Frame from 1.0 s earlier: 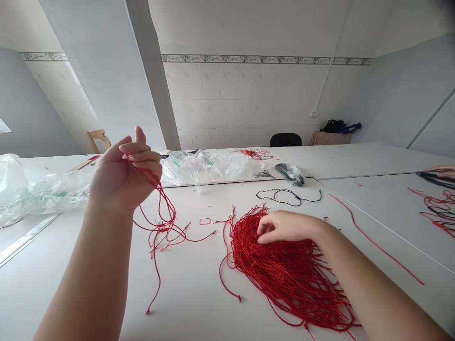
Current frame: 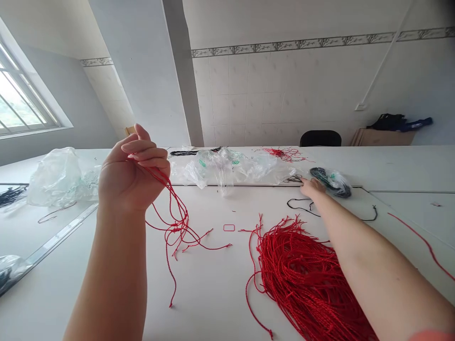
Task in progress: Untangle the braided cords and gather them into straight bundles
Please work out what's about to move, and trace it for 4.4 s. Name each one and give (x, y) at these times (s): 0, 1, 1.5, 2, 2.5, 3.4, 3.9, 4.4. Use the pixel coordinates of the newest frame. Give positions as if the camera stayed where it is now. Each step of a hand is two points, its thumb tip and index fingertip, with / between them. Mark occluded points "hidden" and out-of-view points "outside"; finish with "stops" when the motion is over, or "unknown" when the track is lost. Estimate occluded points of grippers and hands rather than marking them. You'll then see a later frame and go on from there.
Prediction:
bundle of red braided cords: (176, 207) (114, 221) (34, 240) (22, 239) (13, 240) (31, 234) (20, 236) (53, 239)
metal scissors: (295, 179) (300, 187) (159, 194) (173, 189) (163, 177) stops
large clear plastic bag: (220, 169) (220, 169) (220, 169) (220, 169) (220, 169) (233, 175) (218, 178) (232, 175)
left hand: (145, 142)/(135, 124) (43, 138)/(18, 114) outside outside outside outside outside outside
right hand: (297, 183)/(301, 180) (304, 177)/(308, 187) (158, 192)/(162, 193) (168, 192)/(172, 191) unknown

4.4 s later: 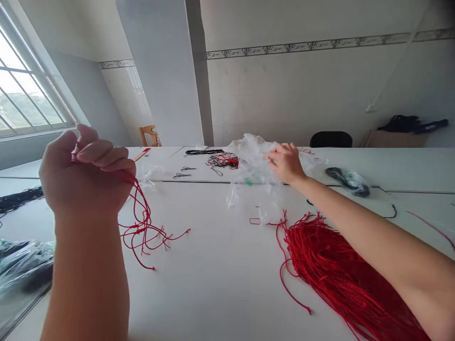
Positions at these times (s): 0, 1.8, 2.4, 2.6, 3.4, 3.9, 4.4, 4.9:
bundle of red braided cords: (141, 213) (218, 195) (208, 209) (213, 207) (194, 201) (211, 206) stops
large clear plastic bag: (256, 170) (265, 182) stops
clear plastic bag with green print: hidden hidden hidden hidden (301, 149) (232, 147) (234, 167) (234, 167)
clear plastic bag with green print: hidden hidden hidden hidden hidden (308, 170) (298, 169) (273, 136)
left hand: (85, 137)/(72, 138) (190, 132)/(218, 126) (173, 133)/(186, 133) (184, 135)/(193, 133) (164, 131)/(154, 129) (188, 139)/(185, 136) (188, 135)/(191, 138) (187, 135)/(191, 139)
right hand: (271, 159)/(263, 159) (322, 245)/(323, 252) (317, 268)/(323, 270) (316, 264)/(317, 266) (304, 143)/(304, 137) (234, 180)/(229, 166) (301, 167)/(301, 166) (274, 161)/(273, 152)

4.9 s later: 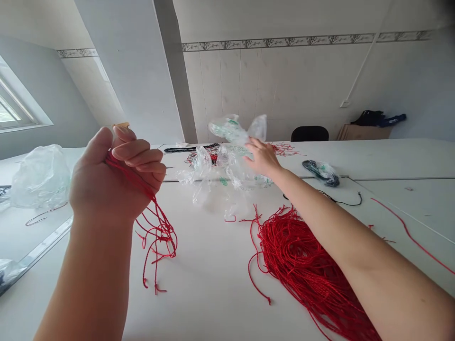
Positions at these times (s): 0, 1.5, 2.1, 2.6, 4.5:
bundle of red braided cords: (155, 213) (223, 218) (218, 221) (220, 221) (315, 241)
clear plastic bag with green print: (238, 130) (232, 154) stops
left hand: (117, 130)/(108, 134) (221, 168)/(234, 169) (213, 164)/(216, 168) (216, 165)/(218, 169) (391, 270)/(405, 273)
right hand: (245, 156)/(244, 147) (304, 233)/(307, 240) (315, 261)/(313, 261) unknown

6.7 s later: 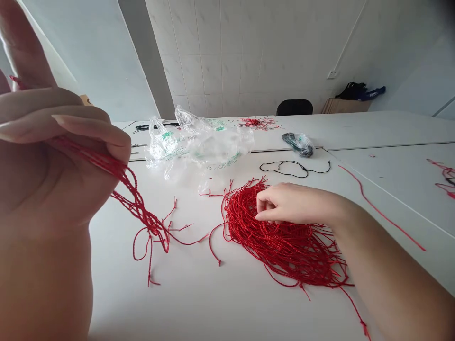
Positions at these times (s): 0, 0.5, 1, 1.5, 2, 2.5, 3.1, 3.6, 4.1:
bundle of red braided cords: hidden hidden (169, 200) (192, 203) (221, 218) (189, 198) (144, 195) (153, 197) (186, 203)
red braided cord: hidden hidden (302, 171) (335, 122) (306, 133) (242, 146) hidden hidden hidden
red braided cord: hidden hidden hidden hidden hidden hidden hidden (299, 180) (327, 124)
right hand: (261, 216)/(269, 219) (265, 223)/(265, 219) (305, 171)/(302, 164) (344, 103)/(357, 92) (313, 115)/(329, 89) (277, 138)/(271, 135) (260, 210)/(272, 212) (293, 167)/(301, 173) (407, 59)/(397, 75)

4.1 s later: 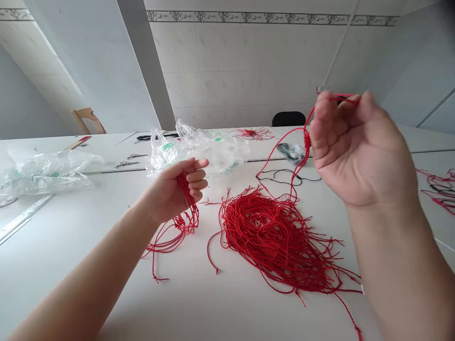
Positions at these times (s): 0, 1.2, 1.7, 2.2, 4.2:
bundle of red braided cords: (186, 210) (203, 228) (203, 224) (200, 224) (126, 193)
red braided cord: (306, 140) (346, 133) (346, 124) (346, 114) hidden
left hand: (198, 162)/(201, 164) (269, 241)/(290, 231) (253, 232)/(267, 237) (236, 197)/(247, 206) (55, 110)/(34, 60)
right hand: (360, 94)/(351, 106) outside unknown

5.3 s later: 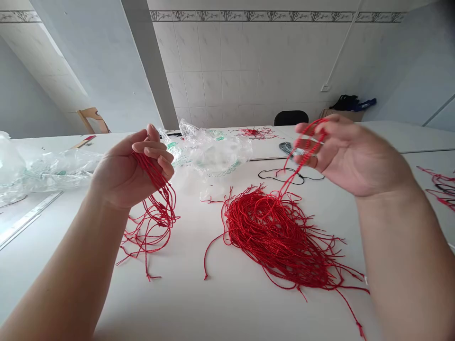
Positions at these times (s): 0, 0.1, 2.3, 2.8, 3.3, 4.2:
bundle of red braided cords: (156, 194) (156, 194) (191, 214) (206, 231) (219, 237) (143, 181)
red braided cord: (309, 150) (328, 144) hidden (331, 161) (332, 163) (111, 168)
left hand: (151, 137)/(147, 127) (151, 137)/(147, 127) (231, 189)/(236, 191) (245, 198)/(262, 204) (244, 187)/(274, 215) (72, 97)/(76, 54)

